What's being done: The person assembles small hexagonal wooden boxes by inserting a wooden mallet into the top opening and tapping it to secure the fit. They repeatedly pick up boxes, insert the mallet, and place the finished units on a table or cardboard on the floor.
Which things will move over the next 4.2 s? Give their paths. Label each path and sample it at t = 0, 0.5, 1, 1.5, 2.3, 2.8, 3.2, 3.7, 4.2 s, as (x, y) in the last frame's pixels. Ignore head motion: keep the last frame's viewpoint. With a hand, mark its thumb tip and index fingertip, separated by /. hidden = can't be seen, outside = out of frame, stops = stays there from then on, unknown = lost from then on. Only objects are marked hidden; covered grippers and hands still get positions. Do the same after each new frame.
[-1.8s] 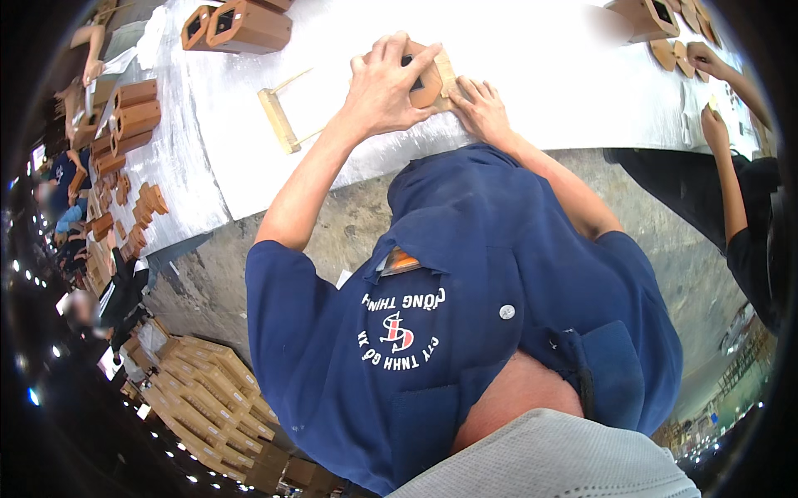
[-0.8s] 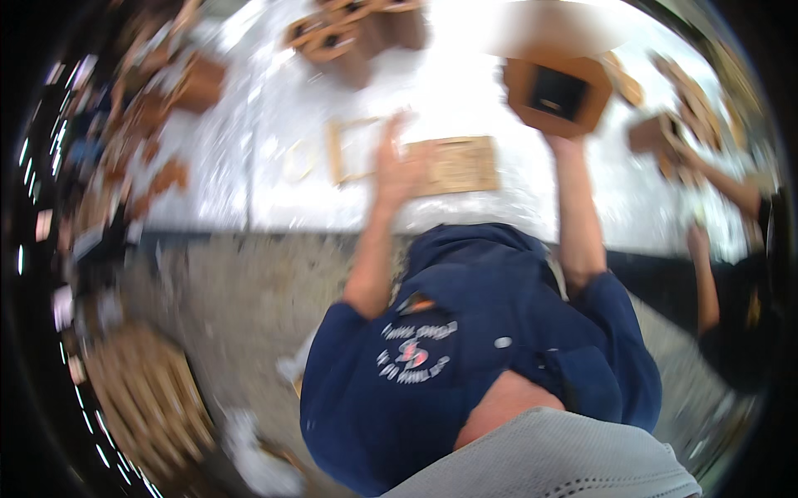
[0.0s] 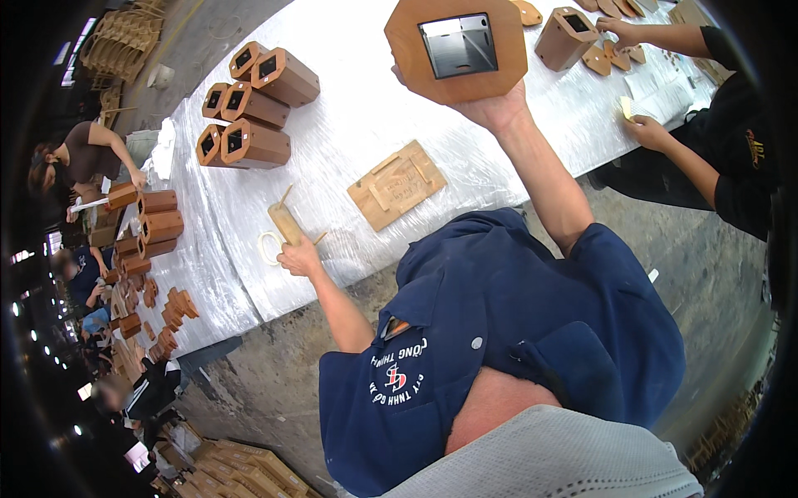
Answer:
brown octagonal wooden box: (456, 45) (450, 52) (472, 60) (455, 61) (445, 85) (434, 84) (403, 115) (450, 51) (454, 55)
wooden block with two dowel pegs: (287, 227) (293, 226) (254, 176) (184, 154) (359, 185) (355, 160) (290, 111) (183, 259) (253, 204)
left hand: (301, 236)/(289, 245) (308, 232)/(303, 234) (256, 205)/(266, 182) (258, 219)/(173, 185) (420, 222)/(328, 201) (421, 199)/(327, 171) (293, 151)/(273, 103) (217, 288)/(151, 269) (344, 250)/(217, 234)
right hand: (489, 20)/(440, 12) (505, 32)/(450, 15) (497, 31)/(440, 16) (524, 38)/(456, 17) (502, 146)/(444, 50) (467, 164)/(414, 37) (471, 110)/(382, 92) (538, 47)/(453, 20) (522, 83)/(448, 27)

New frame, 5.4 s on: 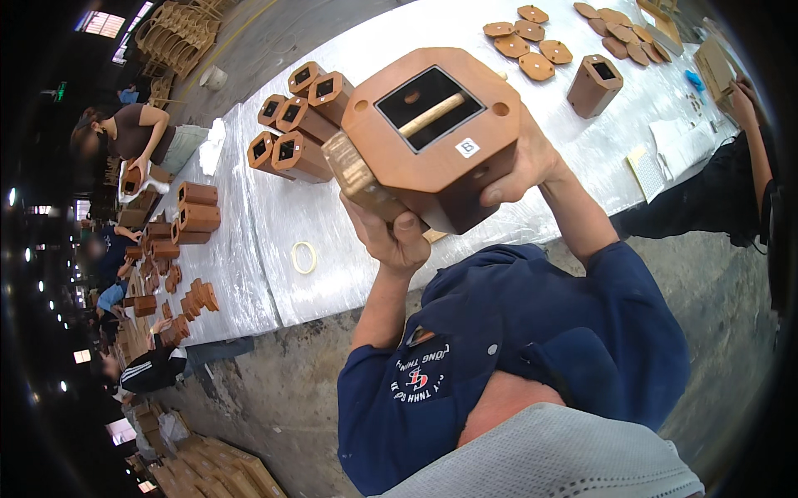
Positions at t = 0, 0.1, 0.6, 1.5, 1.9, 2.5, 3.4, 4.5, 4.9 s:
brown octagonal wooden box: (433, 134) (433, 134) (431, 127) (425, 181) (449, 189) (465, 187) (440, 182) (291, 228) (279, 189)
wooden block with two dowel pegs: (362, 177) (347, 191) (343, 234) (351, 236) stops
left hand: (401, 216)/(349, 182) (365, 223)/(320, 199) (353, 230)/(340, 227) (445, 232)/(390, 150) (435, 227)/(382, 156) (455, 226)/(400, 148) (457, 234)/(399, 148) (300, 237)/(267, 238) (273, 194)/(252, 201)
right hand: (477, 202)/(442, 83) (472, 195)/(445, 78) (460, 197)/(467, 63) (457, 197)/(459, 126) (466, 171)/(472, 120) (477, 169)/(472, 130) (452, 215)/(438, 157) (465, 381)/(457, 374) (447, 249)/(435, 241)

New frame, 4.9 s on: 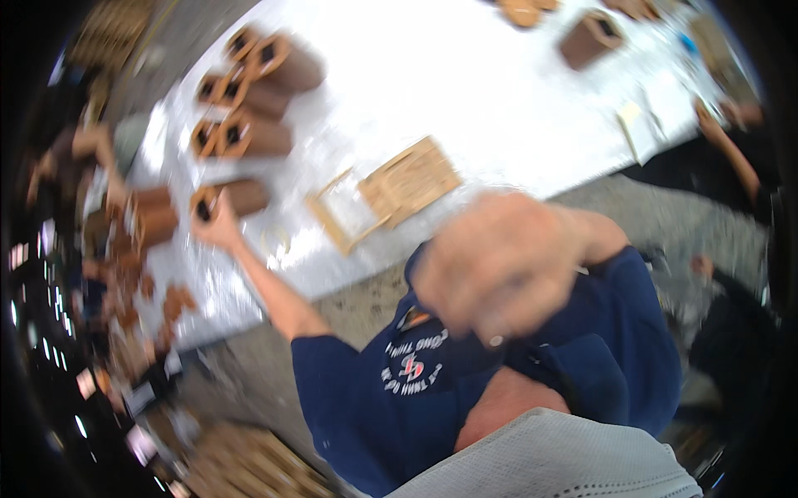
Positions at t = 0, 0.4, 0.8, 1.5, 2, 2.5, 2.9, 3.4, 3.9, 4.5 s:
brown octagonal wooden box: (229, 200) (229, 179) (227, 204) stops
brown octagonal wooden box: (590, 39) (594, 43) (562, 49) (392, 186) (400, 185) (403, 183) (402, 178) (393, 202) (405, 171) (409, 179)
wooden block with two dowel pegs: (329, 222) (329, 222) (315, 231) (320, 235) stops
left hand: (225, 190)/(203, 202) (233, 182)/(205, 192) (328, 225)/(307, 217) (396, 223)/(387, 212) (404, 214)/(390, 200) (402, 213)/(391, 195) (427, 229)/(351, 204) (424, 215)/(387, 173) (425, 194)/(415, 146) (430, 204)/(424, 153)
right hand: (479, 316)/(459, 298) (584, 37)/(602, 26) (574, 40)/(582, 28) (430, 193)/(406, 176) (425, 206)/(408, 190) (428, 202)/(408, 187) (427, 125)/(421, 114) (438, 156)/(439, 136) (455, 189)/(444, 164) (451, 190)/(444, 166)

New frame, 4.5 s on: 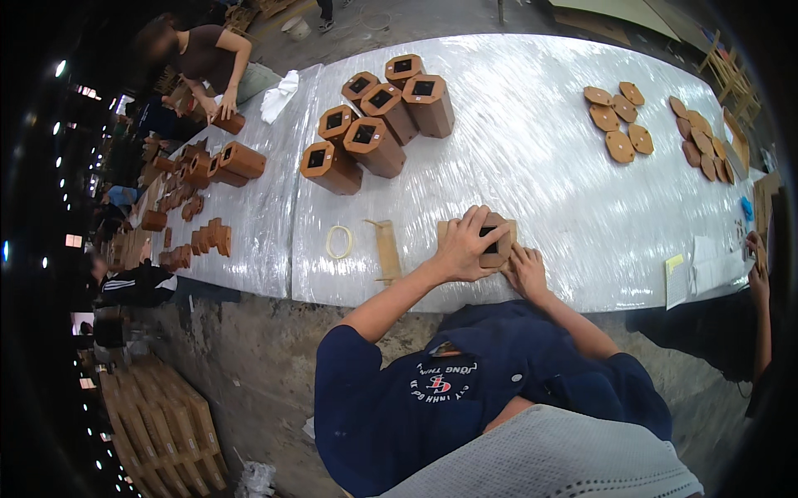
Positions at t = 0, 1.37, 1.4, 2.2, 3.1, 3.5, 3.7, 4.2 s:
brown octagonal wooden box: (487, 240) (580, 198) (583, 194) (637, 145) (628, 154) (646, 178) (647, 182) (608, 178)
wooden block with two dowel pegs: (388, 251) (388, 251) (388, 251) (384, 250) (432, 239) (426, 241) (416, 245) (407, 266)
left hand: (491, 270)/(507, 226) (478, 265)/(511, 212) (484, 274)/(514, 214) (395, 252)/(375, 235) (425, 244)/(422, 222) (436, 254)/(407, 212) (424, 261)/(395, 215) (441, 317)/(409, 200)
right hand: (506, 273)/(510, 250) (619, 255)/(583, 180) (630, 244)/(587, 176) (682, 161)/(636, 110) (678, 173)/(618, 120) (663, 175)/(608, 138) (663, 174)/(608, 139) (652, 204)/(615, 145)

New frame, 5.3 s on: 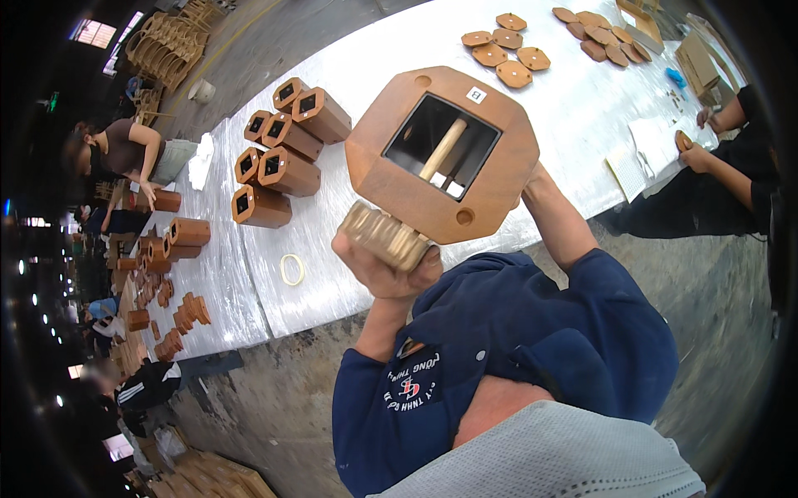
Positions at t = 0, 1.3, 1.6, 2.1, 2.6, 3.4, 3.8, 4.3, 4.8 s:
brown octagonal wooden box: (441, 154) (512, 150) (510, 169) (448, 131) (449, 133) (410, 98) (372, 129) (394, 150) (418, 126)
wooden block with two dowel pegs: (387, 237) (242, 299) (250, 297) (282, 335) (325, 301) (340, 231) (326, 241) (325, 195) (245, 225)
left hand: (445, 252)/(357, 214) (237, 316)/(201, 279) (249, 317)/(214, 274) (307, 371)/(250, 292) (383, 321)/(290, 286) (402, 264)/(268, 249) (390, 267)/(247, 255) (363, 241)/(292, 190) (259, 253)/(234, 234)
right hand: (482, 215)/(432, 128) (505, 174)/(467, 90) (491, 186)/(458, 94) (452, 171)/(479, 82) (436, 115)/(487, 45) (389, 188)/(484, 52) (386, 254)/(467, 64) (435, 231)/(407, 103) (441, 183)/(433, 76)

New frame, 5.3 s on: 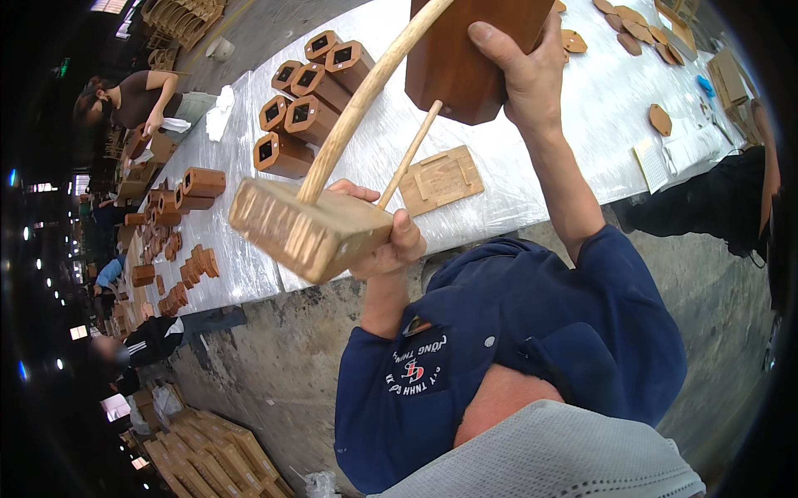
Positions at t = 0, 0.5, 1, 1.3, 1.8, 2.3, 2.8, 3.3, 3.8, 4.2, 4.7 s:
brown octagonal wooden box: (474, 56) (473, 44) (460, 26) (458, 11) (440, 48) (482, 71) (472, 96) (452, 116) (443, 130) (452, 139) (458, 118)
wooden block with two dowel pegs: (314, 228) (332, 181) (386, 105) (414, 101) (378, 84) (309, 164) (350, 163) (313, 217) (343, 198) (384, 185) (392, 140)
left hand: (395, 210)/(289, 217) (389, 193)/(295, 215) (448, 148)/(360, 137) (464, 140)/(379, 130) (429, 149)/(353, 113) (360, 186)/(314, 157) (387, 198)/(329, 161) (351, 149)/(343, 76) (361, 109)/(379, 87) (401, 88)/(394, 75) (425, 177)/(366, 130)
right hand: (476, 26)/outside (462, 25)/outside (431, 71)/outside (426, 82)/outside (482, 101)/(442, 21) (507, 105)/(476, 41) (505, 96)/(465, 67) (500, 103)/(439, 85) (487, 110)/(429, 97) (484, 104)/(430, 108) (497, 109)/(454, 82)

